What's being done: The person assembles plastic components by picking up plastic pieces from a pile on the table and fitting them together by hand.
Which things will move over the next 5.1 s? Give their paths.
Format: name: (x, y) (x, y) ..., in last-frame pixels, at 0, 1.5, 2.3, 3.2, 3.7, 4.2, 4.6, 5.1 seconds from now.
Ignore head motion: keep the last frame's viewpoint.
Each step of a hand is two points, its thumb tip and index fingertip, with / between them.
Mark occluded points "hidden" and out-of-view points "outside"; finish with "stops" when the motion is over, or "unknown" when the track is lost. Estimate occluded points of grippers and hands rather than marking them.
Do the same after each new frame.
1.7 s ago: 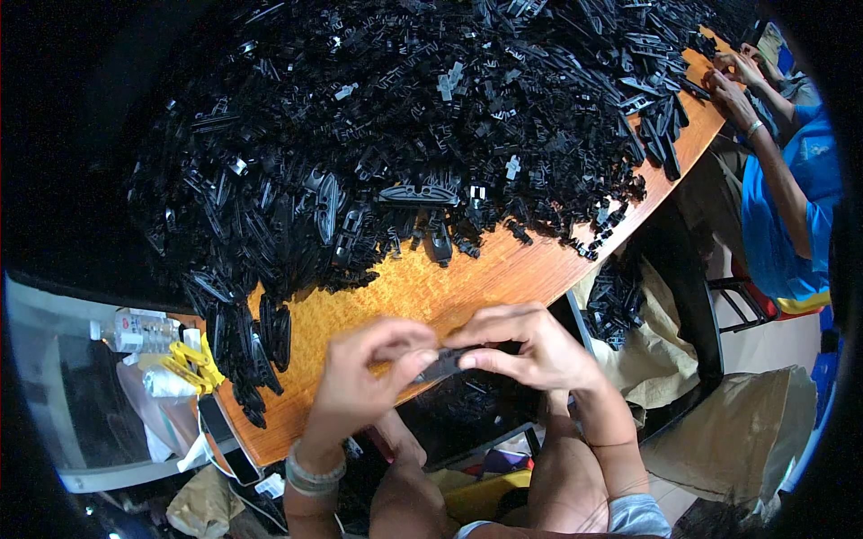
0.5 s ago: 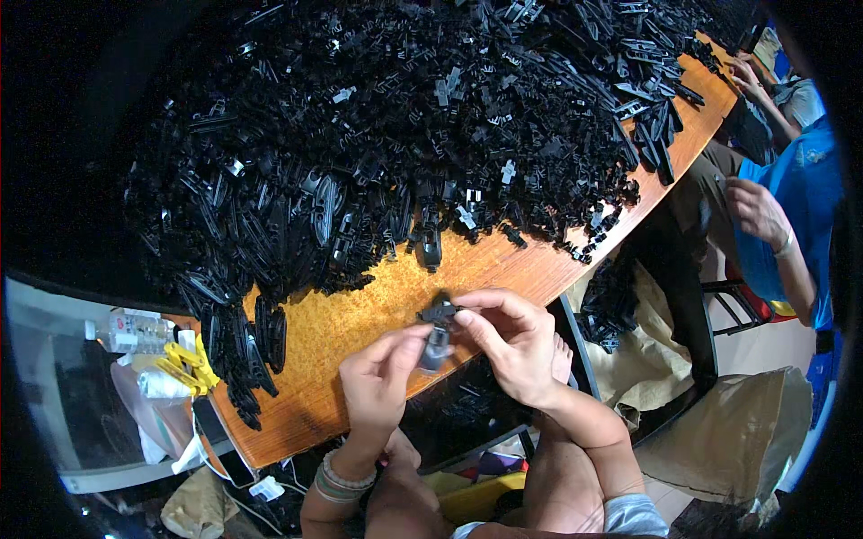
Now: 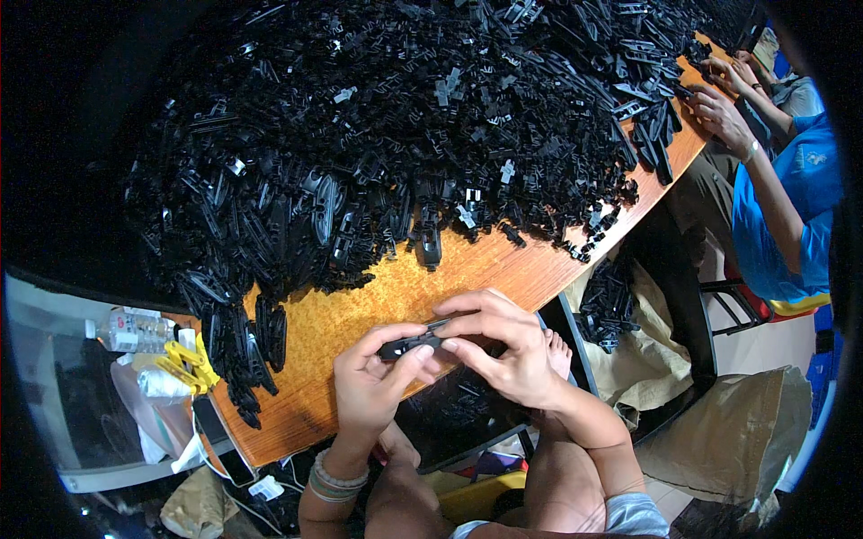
black plastic clip housing: (427, 244) (404, 316) (413, 363) hidden hidden hidden hidden hidden
black plastic clip housing: hidden hidden hidden (391, 340) (406, 353) hidden hidden hidden
bunch of long black plastic pieces: hidden hidden hidden hidden hidden hidden (242, 128) (267, 184)
left hand: (428, 356)/(423, 330) (415, 326)/(412, 301) (425, 372)/(413, 352) (395, 349)/(392, 322) (405, 368)/(397, 350) (344, 292)/(329, 260) (282, 99)/(258, 92) (299, 159)/(280, 140)
right hand: (447, 340)/(446, 318) (442, 319)/(430, 305) (448, 367)/(434, 347) (430, 338)/(421, 331) (435, 349)/(422, 324) (424, 333)/(410, 307) (360, 314)/(348, 271) (369, 356)/(342, 323)

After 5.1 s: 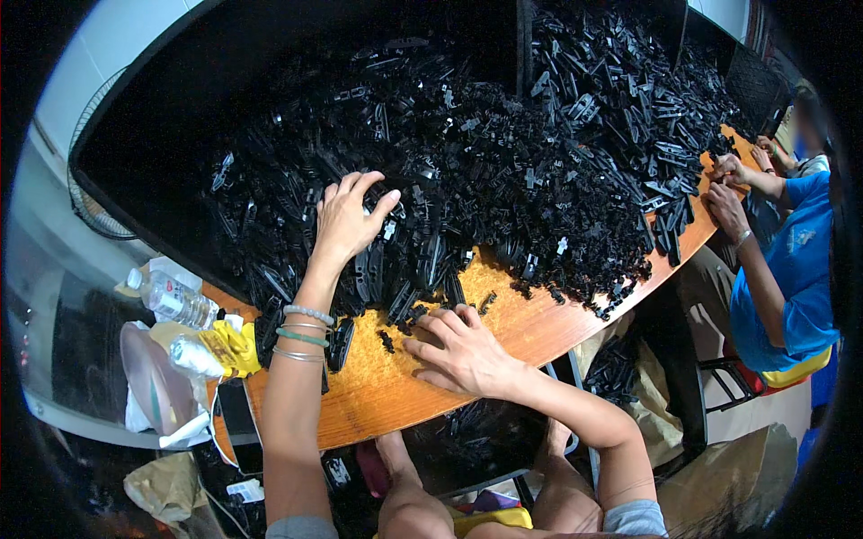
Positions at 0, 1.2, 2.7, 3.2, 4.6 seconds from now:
black plastic clip housing: hidden hidden (453, 370) (485, 379) (458, 422)
small black cross-shaped insert: hidden hidden (522, 340) (494, 361) hidden
left hand: (394, 196)/(376, 175) (391, 191)/(378, 175) (457, 381)/(445, 360) (471, 385)/(473, 360) (441, 395)/(433, 382)
right hand: (420, 373)/(407, 339) (420, 386)/(388, 344) (528, 341)/(525, 321) (507, 368)/(503, 355) (482, 420)/(475, 403)

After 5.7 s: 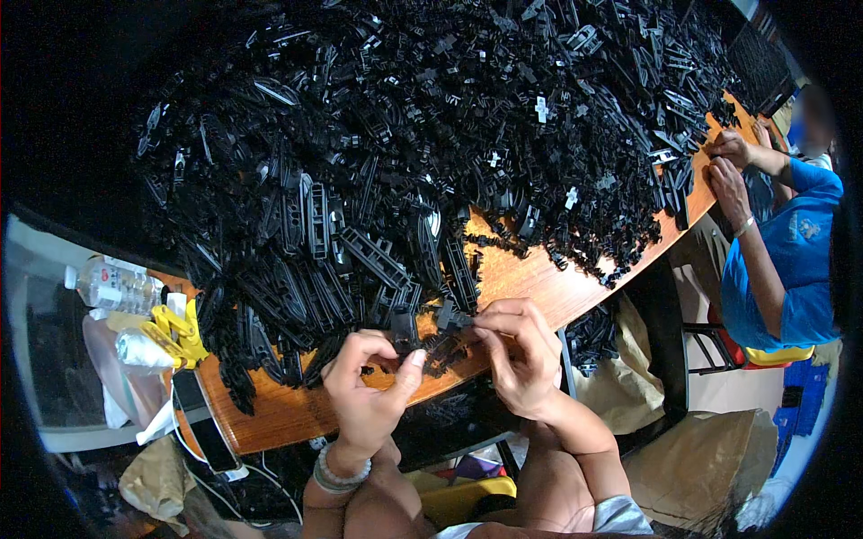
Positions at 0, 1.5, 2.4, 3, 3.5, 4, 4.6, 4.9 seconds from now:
black plastic clip housing: (403, 337) (420, 364) hidden hidden hidden hidden hidden hidden
small black cross-shaped insert: (450, 317) (431, 364) hidden hidden hidden hidden hidden hidden
black plastic clip housing: hidden hidden (369, 271) (407, 330) (414, 330) (432, 340) (430, 355) (431, 367)
small black cross-shaped insert: hidden hidden hidden hidden (486, 234) (459, 315) (444, 350) hidden
left hand: (409, 351)/(384, 342) (435, 376)/(423, 349) (359, 285)/(364, 255) (405, 338)/(395, 317) (409, 340)/(398, 319) (442, 353)/(429, 324) (442, 367)/(432, 341) (438, 374)/(429, 355)
right hand: (481, 323)/(480, 313) (466, 368)/(457, 355) (485, 245)/(480, 229) (488, 249)/(482, 229) (493, 242)/(485, 219) (480, 316)/(471, 302) (470, 347)/(464, 333) (459, 369)/(457, 343)

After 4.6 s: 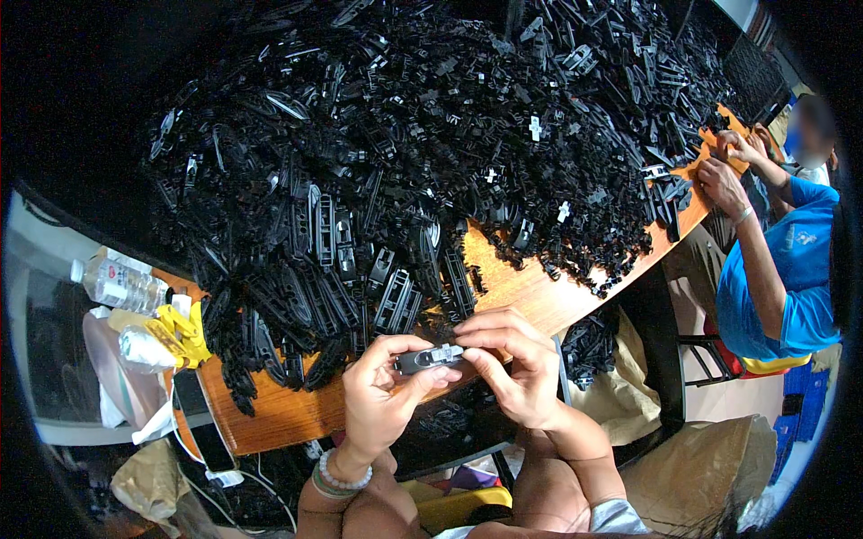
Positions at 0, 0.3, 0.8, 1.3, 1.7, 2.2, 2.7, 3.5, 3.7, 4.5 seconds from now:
black plastic clip housing: hidden hidden hidden (413, 336) (437, 347) (434, 361) hidden hidden hidden hidden
small black cross-shaped insert: hidden hidden hidden (468, 314) (450, 342) hidden hidden hidden hidden hidden
black plastic clip housing: hidden hidden hidden hidden hidden hidden hidden (404, 332) (415, 332) (423, 333)
small black cross-shaped insert: hidden hidden hidden hidden hidden hidden hidden (474, 264) (496, 270) (476, 293)
left hand: (440, 371)/(431, 346) (436, 377)/(428, 359) (391, 307)/(373, 291) (425, 344)/(415, 317) (453, 360)/(442, 313) (440, 371)/(435, 349) (411, 318)/(390, 297) (403, 343)/(391, 320) (415, 344)/(399, 323) (424, 345)/(407, 325)
right hand: (467, 351)/(461, 338) (456, 372)/(455, 348) (486, 293)/(493, 288) (479, 323)/(472, 300) (468, 345)/(456, 328) (459, 369)/(458, 342) (493, 332)/(488, 319) (486, 279)/(491, 263) (491, 278)/(495, 263) (485, 282)/(473, 272)

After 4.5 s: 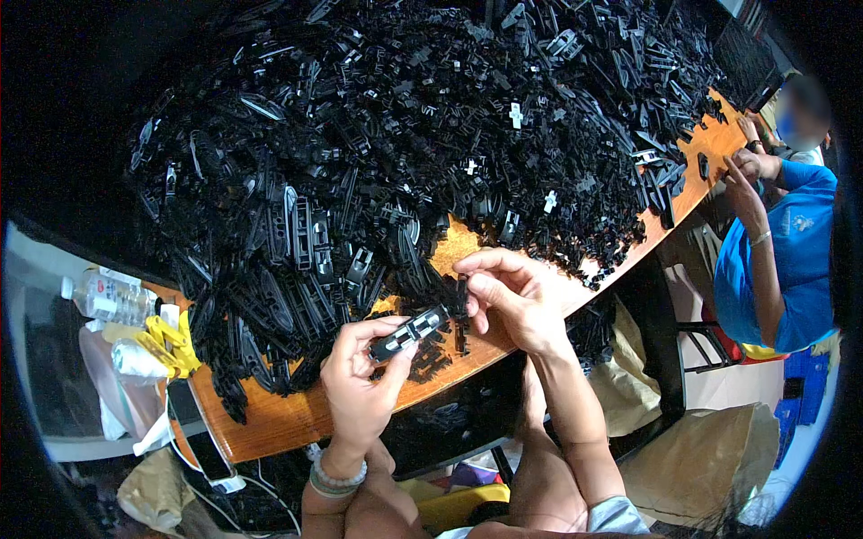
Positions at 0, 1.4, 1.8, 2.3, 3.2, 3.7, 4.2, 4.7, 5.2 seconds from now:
black plastic clip housing: (360, 265) hidden (362, 291) (416, 336) (463, 354) (461, 350) (452, 358) (445, 361) (441, 367)
small black cross-shaped insert: hidden hidden (470, 270) (434, 330) hidden hidden hidden hidden hidden
left hand: (410, 346)/(392, 325) (370, 273)/(350, 261) (357, 310)/(338, 302) (419, 342)/(410, 320) (457, 362)/(456, 342) (463, 354)/(463, 332) (454, 367)/(458, 341) (455, 368)/(456, 342) (459, 376)/(457, 350)
right hand: (470, 278)/(457, 268) (474, 295)/(473, 283) (477, 271)/(465, 253) (455, 329)/(448, 314) (478, 367)/(471, 341) (484, 356)/(486, 335) (477, 359)/(480, 340) (473, 361)/(475, 343) (475, 371)/(473, 349)

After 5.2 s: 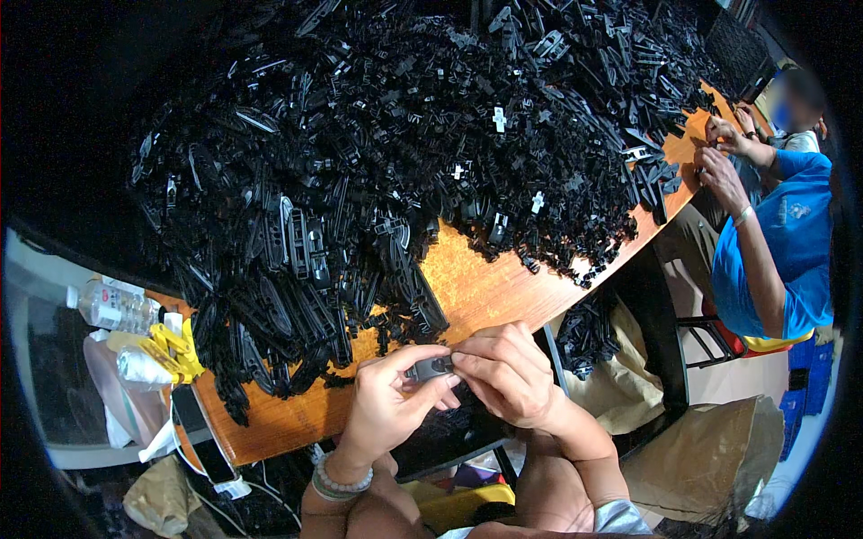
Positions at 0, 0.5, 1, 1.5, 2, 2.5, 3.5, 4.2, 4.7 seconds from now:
black plastic clip housing: hidden hidden hidden (355, 290) (361, 311) (400, 337) hidden hidden hidden
black plastic clip housing: hidden hidden hidden hidden hidden hidden (316, 371) (312, 366) (342, 378)
left hand: (450, 377)/(448, 351) (444, 381)/(439, 357) (408, 276)/(373, 277) (371, 301)/(352, 307) (369, 318)/(352, 300) (412, 344)/(402, 322) (333, 387)/(315, 371) (306, 388)/(295, 371) (336, 393)/(328, 371)
right hand: (465, 371)/(462, 350) (462, 387)/(456, 352) (436, 287)/(424, 269) (434, 242)/(407, 217) (409, 261)/(400, 240) (444, 316)/(438, 301) (455, 277)/(430, 249) (463, 253)/(451, 238) (466, 277)/(459, 258)

